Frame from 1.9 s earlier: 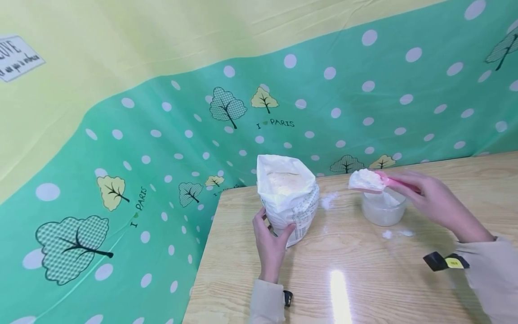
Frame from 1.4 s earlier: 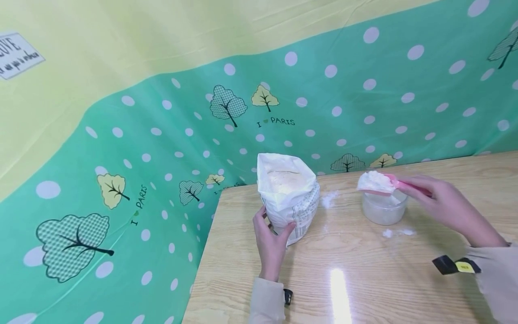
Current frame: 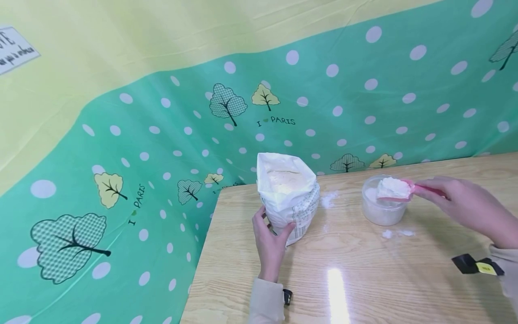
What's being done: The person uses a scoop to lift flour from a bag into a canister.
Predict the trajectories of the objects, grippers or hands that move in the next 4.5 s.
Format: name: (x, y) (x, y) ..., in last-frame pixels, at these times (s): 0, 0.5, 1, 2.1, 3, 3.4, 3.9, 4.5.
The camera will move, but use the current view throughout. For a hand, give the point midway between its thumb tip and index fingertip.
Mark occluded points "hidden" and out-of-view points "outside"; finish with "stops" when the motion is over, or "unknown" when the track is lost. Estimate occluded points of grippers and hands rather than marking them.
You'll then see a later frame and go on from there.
pink plastic scoop: (405, 190) (406, 188) (409, 188) (407, 188) (405, 187) (404, 186) (403, 186) (399, 181)

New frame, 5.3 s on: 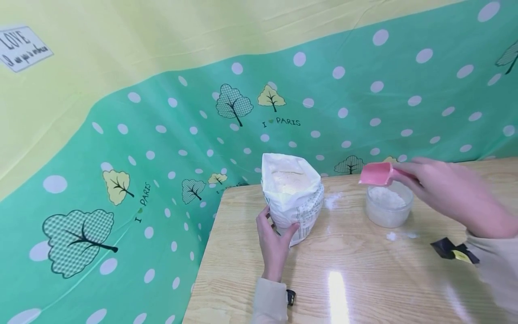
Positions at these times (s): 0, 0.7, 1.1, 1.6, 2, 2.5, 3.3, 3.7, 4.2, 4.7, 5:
pink plastic scoop: (386, 174) (351, 168) (333, 170) (318, 174) (312, 177) (306, 177) (309, 175) (306, 171) (305, 170) stops
right hand: (391, 173) (356, 173) (339, 174) (324, 176) (316, 178) (311, 181) (317, 173) (316, 173) (314, 174) stops

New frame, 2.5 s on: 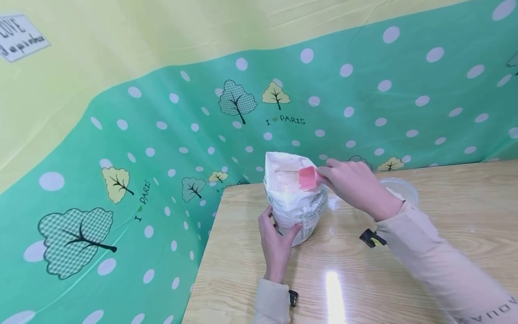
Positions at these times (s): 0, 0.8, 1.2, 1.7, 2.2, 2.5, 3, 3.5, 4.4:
pink plastic scoop: (312, 177) (315, 175) (312, 170) (310, 169) (305, 168) (306, 170) (301, 172) (299, 175) (301, 177)
right hand: (317, 181) (323, 173) (322, 173) (319, 174) (319, 178) (318, 178) (309, 178) stops

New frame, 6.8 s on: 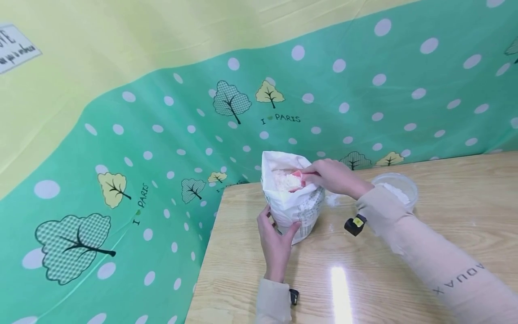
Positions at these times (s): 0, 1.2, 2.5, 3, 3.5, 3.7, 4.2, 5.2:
pink plastic scoop: (299, 179) (299, 179) (298, 178) (298, 175) (299, 172) (300, 171) (306, 169) (322, 167)
right hand: (300, 176) (305, 178) (306, 174) (307, 172) (309, 170) (309, 169) (315, 166) (333, 166)

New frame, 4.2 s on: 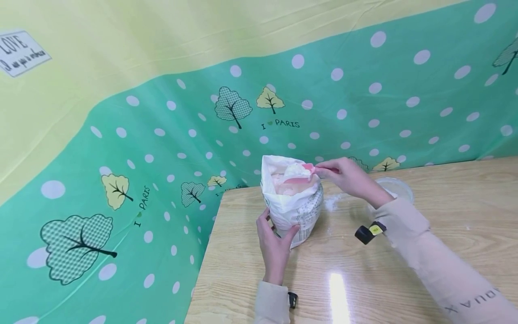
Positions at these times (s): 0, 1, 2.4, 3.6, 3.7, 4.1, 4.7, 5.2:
pink plastic scoop: (305, 173) (321, 171) (361, 171) (399, 181) (401, 182) (407, 186) (414, 189) (412, 189)
right hand: (314, 170) (332, 170) (375, 173) (412, 179) (414, 180) (422, 184) (423, 186) (417, 192)

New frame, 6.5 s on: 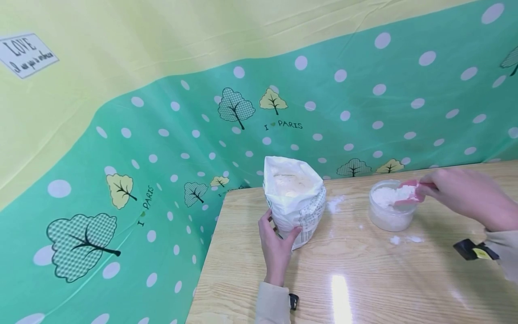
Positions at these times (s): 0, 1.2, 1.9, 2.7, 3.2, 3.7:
pink plastic scoop: (414, 192) (414, 188) (416, 186) (418, 185) (418, 181) (409, 174)
right hand: (423, 195) (425, 190) (428, 190) (427, 191) (426, 187) (414, 177)

